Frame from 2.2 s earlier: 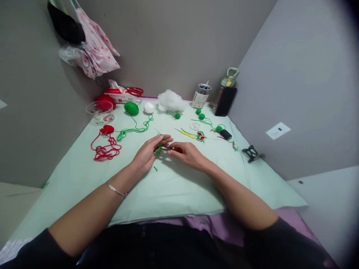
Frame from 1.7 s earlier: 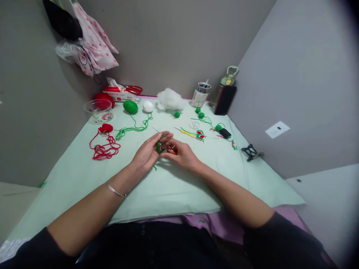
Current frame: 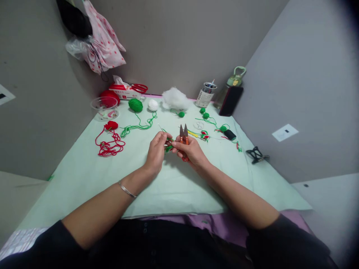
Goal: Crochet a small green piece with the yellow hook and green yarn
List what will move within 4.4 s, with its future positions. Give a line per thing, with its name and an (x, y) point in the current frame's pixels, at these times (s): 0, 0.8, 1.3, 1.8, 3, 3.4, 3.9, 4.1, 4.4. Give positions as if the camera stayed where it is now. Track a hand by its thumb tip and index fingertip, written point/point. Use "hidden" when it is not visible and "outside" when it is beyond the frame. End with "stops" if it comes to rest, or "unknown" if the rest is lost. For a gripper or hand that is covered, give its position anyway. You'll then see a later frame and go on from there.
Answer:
orange thread snips: (184, 138) (170, 151) (169, 154) (170, 146) (181, 153) stops
green and red crocheted piece: (168, 147) (161, 150) (163, 150) (163, 150) (167, 144) (174, 156) hidden hidden hidden
needle threaded with green yarn: (163, 130) (155, 125) (158, 126) (158, 126) (166, 128) (182, 140) (203, 127) (205, 123) (215, 117)
left hand: (168, 132)/(170, 139) (159, 125)/(161, 134) (163, 129)/(165, 137) (164, 130)/(165, 137) (171, 133)/(171, 141) (182, 143)/(181, 152) (185, 152)/(182, 156) (185, 153)/(182, 157) (188, 155)/(185, 160)
right hand: (170, 142)/(177, 142) (172, 147)/(169, 162) (169, 151)/(169, 162) (170, 149)/(171, 157) (175, 142)/(174, 143) (184, 134)/(184, 136) (206, 117)/(205, 121) (209, 115)/(209, 120) (216, 113)/(214, 118)

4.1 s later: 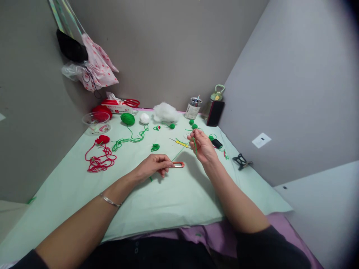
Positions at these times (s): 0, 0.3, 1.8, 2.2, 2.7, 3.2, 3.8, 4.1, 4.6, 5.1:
needle threaded with green yarn: (192, 135) (199, 129) (175, 144) (187, 133) (171, 151) (176, 145) (176, 145) (174, 150) (173, 152) (171, 151)
left hand: (174, 164)/(172, 168) (177, 166)/(175, 171) (169, 153)/(166, 153) (167, 152)/(165, 148) (168, 152)/(168, 151) (169, 155)/(168, 152) (170, 156)/(168, 152) (170, 154)/(169, 154) (170, 154)/(170, 156) (170, 155)/(170, 158)
right hand: (194, 128)/(195, 132) (199, 126)/(199, 130) (172, 149)/(173, 150) (187, 136)/(187, 137) (174, 152)/(170, 152) (179, 147)/(176, 147) (179, 147)/(176, 148) (177, 148)/(174, 151) (176, 151)/(173, 153) (173, 152)/(171, 152)

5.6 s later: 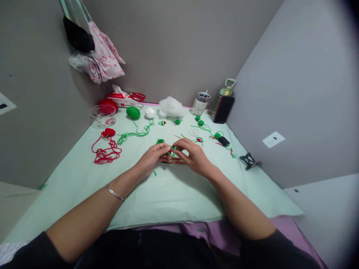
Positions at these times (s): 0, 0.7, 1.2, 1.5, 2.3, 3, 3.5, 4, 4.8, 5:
green and red crocheted piece: (171, 150) (169, 152) (165, 143) (164, 142) (169, 146) (171, 145) (172, 146) stops
needle threaded with green yarn: (173, 147) (178, 142) (182, 139) (188, 138) (180, 140) (175, 143) hidden hidden hidden hidden
left hand: (174, 147)/(171, 152) (173, 148)/(169, 152) (168, 142)/(165, 140) (167, 142)/(164, 140) (170, 145)/(168, 144) (170, 144)/(167, 143) (170, 144)/(167, 145) (172, 149)/(176, 144) (172, 149)/(171, 147) (173, 151)/(174, 148)
right hand: (174, 151)/(172, 149) (177, 152)/(169, 154) (182, 139)/(183, 143) (191, 141)/(190, 145) (180, 142)/(175, 139) (177, 144)/(174, 146) (174, 148)/(174, 149) stops

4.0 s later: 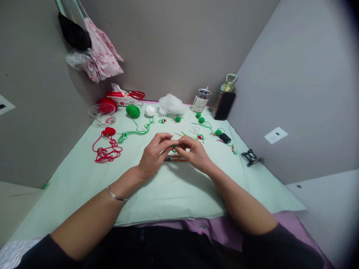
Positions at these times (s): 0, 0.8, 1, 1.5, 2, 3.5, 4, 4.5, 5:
needle threaded with green yarn: hidden hidden hidden hidden hidden (183, 137) (181, 140) (180, 144) (174, 144)
right hand: (176, 148)/(175, 148) (175, 147)/(174, 148) (176, 146)/(174, 148) (177, 145)/(175, 147) (176, 145)/(176, 148) (186, 138)/(183, 138) (185, 138)/(181, 140) (184, 141)/(179, 144) (178, 146)/(173, 146)

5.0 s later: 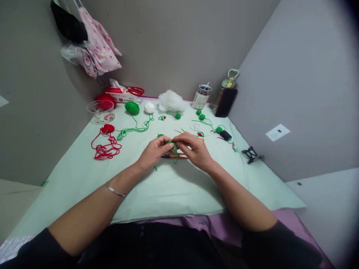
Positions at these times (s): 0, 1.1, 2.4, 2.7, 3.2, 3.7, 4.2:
green and red crocheted piece: (173, 145) (169, 145) (176, 152) (176, 153) (172, 152) (173, 151) (175, 149)
needle threaded with green yarn: (173, 141) (199, 124) hidden hidden (190, 133) (192, 130) (182, 145)
left hand: (175, 144)/(174, 145) (176, 146)/(173, 146) (179, 151)/(174, 154) (178, 156)/(174, 158) (179, 156)/(178, 154) (178, 153)/(177, 151) (177, 150)/(178, 149)
right hand: (177, 143)/(172, 143) (204, 121)/(203, 123) (180, 151)/(178, 153) (178, 150)/(178, 152) (194, 129)/(192, 131) (194, 129)/(193, 130) (183, 143)/(182, 146)

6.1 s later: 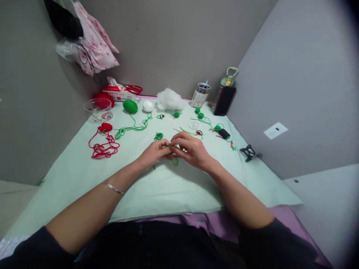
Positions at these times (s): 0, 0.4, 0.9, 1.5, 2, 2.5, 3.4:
needle threaded with green yarn: (189, 132) (196, 124) (181, 140) (179, 143) stops
right hand: (174, 146)/(172, 148) (197, 122)/(198, 124) (183, 138)/(181, 140) (183, 140)/(179, 143) (182, 141)/(178, 144) stops

